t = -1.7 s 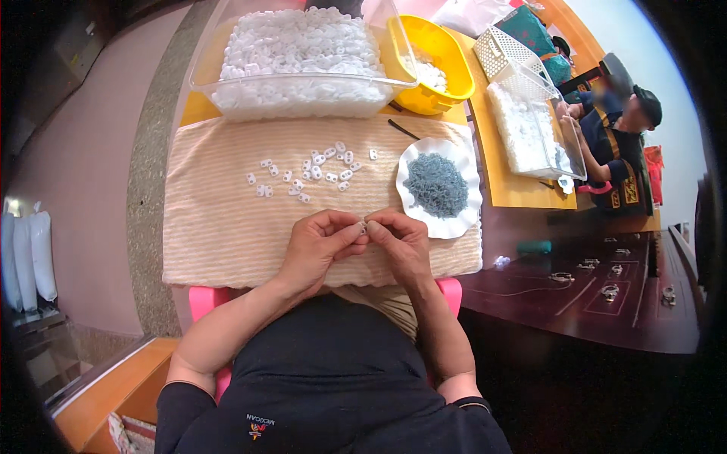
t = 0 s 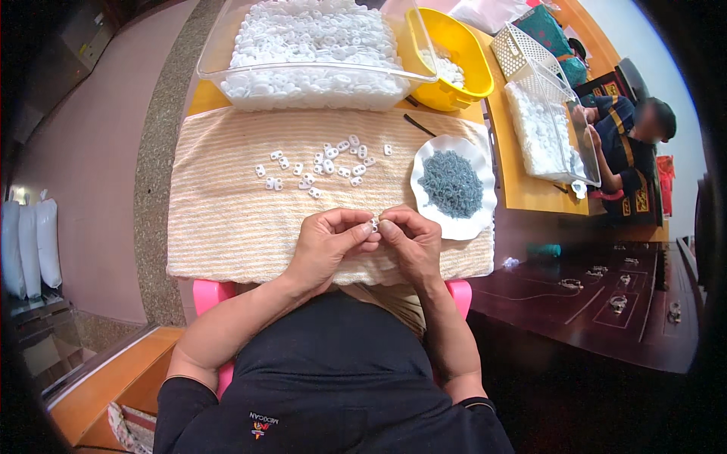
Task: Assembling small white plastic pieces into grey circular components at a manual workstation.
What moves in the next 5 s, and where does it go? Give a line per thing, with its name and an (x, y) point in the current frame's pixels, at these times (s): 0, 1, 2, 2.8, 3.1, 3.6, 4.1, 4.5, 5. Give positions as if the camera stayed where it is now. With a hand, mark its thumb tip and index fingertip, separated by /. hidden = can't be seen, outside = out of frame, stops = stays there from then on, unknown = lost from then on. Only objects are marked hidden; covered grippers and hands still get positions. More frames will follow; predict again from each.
white plastic piece with two holes: (374, 225) (372, 225) (373, 230) (374, 228) (372, 228) (374, 231) (373, 218) (359, 210) (354, 205)
right hand: (383, 224)/(381, 221) (381, 225)/(380, 224) (379, 229)/(377, 225) (379, 227)/(376, 225) (377, 229)/(376, 228) (378, 230)/(376, 229) (383, 218)/(379, 216) (371, 174)/(366, 164) (380, 186)/(379, 180)

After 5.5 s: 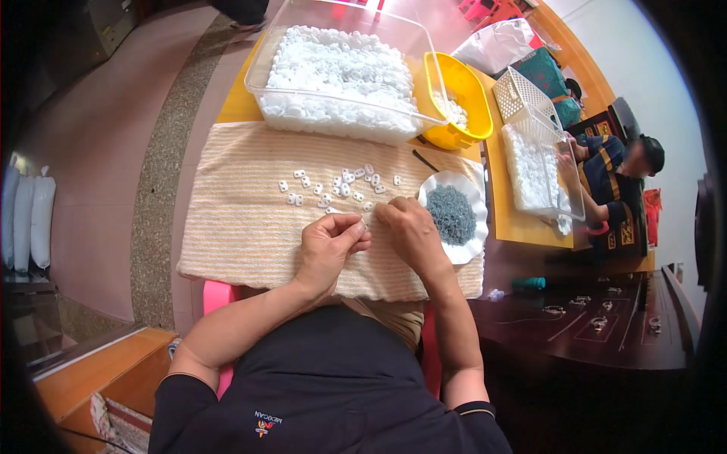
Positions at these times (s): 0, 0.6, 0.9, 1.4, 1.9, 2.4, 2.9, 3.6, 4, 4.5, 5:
white plastic piece with two holes: (363, 224) (365, 225) (367, 227) (368, 231) (369, 231) (371, 232) (375, 236) (378, 239) (379, 243) (453, 161) hidden
white plastic piece with two holes: hidden (382, 222) (378, 225) (380, 227) (382, 227) (379, 230) (380, 234) (381, 238) (382, 242) (454, 160) hidden
right hand: (392, 220)/(386, 213) (384, 232)/(382, 215) (379, 235)/(376, 218) (380, 237)/(376, 218) (383, 237)/(379, 219) (378, 239)/(375, 222) (381, 244)/(375, 225) (383, 246)/(376, 230) (383, 251)/(375, 236) (452, 162)/(452, 153) (443, 143)/(443, 137)

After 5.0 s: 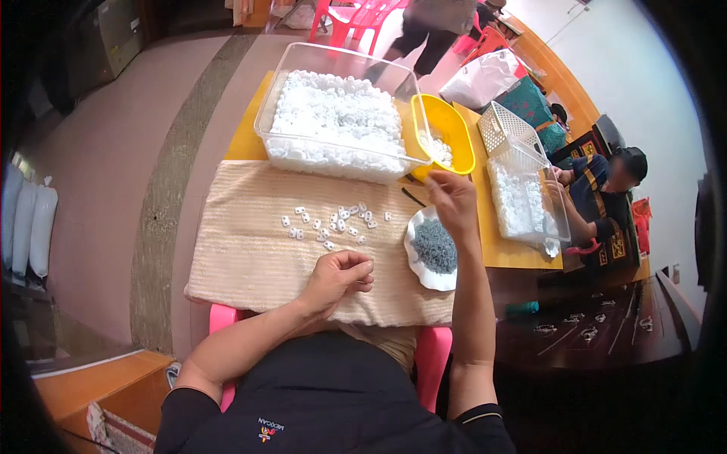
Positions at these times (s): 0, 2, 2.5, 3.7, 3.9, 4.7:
small tangle of grey springs: hidden hidden hidden (404, 279) (392, 287) (385, 290)
left hand: (368, 264)/(370, 263) (368, 267)/(371, 269) (368, 267)/(371, 269) (378, 285)/(382, 277) (384, 294)/(388, 289) (380, 294)/(381, 290)
right hand: (429, 181)/(429, 174) (415, 271)/(417, 265) (417, 275)/(416, 268) (411, 281)/(411, 277) (394, 292)/(394, 289) (390, 287)/(386, 296)

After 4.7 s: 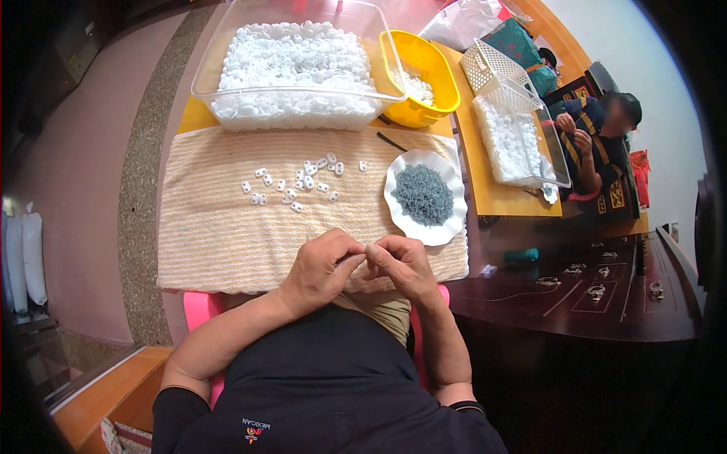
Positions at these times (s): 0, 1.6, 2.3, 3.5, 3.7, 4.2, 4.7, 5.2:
right hand: (371, 249)/(368, 258) (369, 249)/(363, 245) (367, 249)/(362, 247) (370, 250)/(369, 244) (371, 257)/(372, 255) (372, 257)/(371, 257) stops

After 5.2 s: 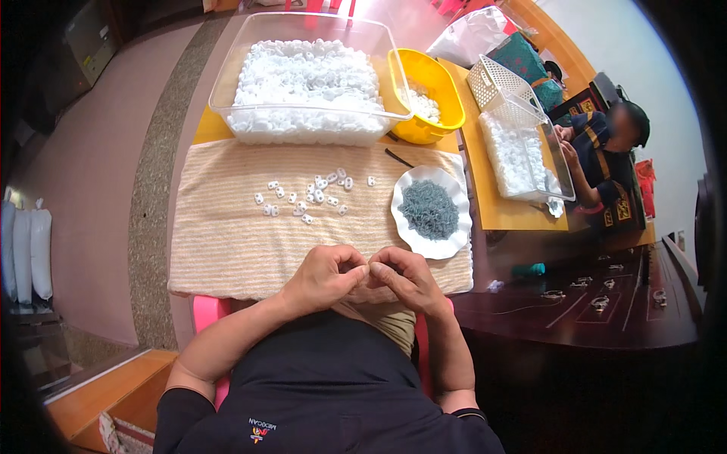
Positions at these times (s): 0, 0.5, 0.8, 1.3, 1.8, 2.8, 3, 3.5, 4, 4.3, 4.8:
left hand: (364, 270)/(364, 271) (363, 266)/(363, 268) (362, 265)/(360, 268) (363, 268)/(360, 265) (359, 264)/(357, 260) (360, 263)/(358, 263) (360, 261)/(359, 264) (366, 259)/(369, 263) (363, 258)/(366, 261) stops
right hand: (376, 266)/(373, 270) (373, 269)/(373, 267) (372, 265)/(373, 264) (372, 262)/(373, 271) (372, 265)/(368, 264) (372, 267)/(373, 262) (372, 268)/(372, 262) (374, 254)/(373, 254) (372, 256)/(370, 255) (373, 254)/(369, 262) (373, 254)/(368, 262)

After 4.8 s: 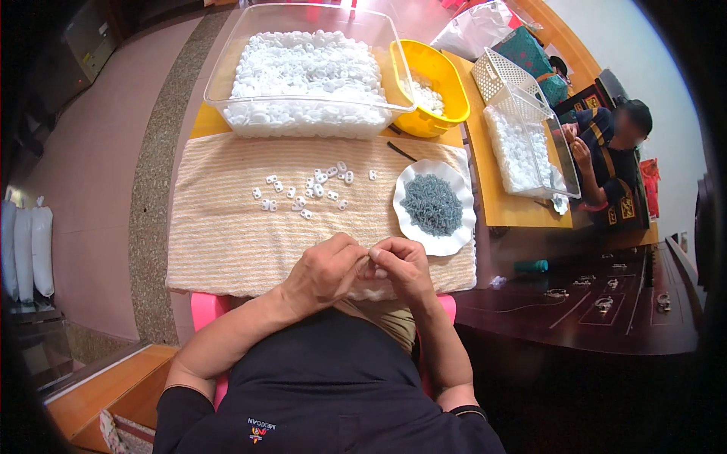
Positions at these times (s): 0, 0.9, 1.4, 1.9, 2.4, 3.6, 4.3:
right hand: (374, 251)/(369, 259) (375, 250)/(369, 251) (374, 251)/(369, 250) (373, 252)/(372, 246) (376, 252)/(374, 245) (434, 212)/(436, 210) (423, 222)/(421, 216)

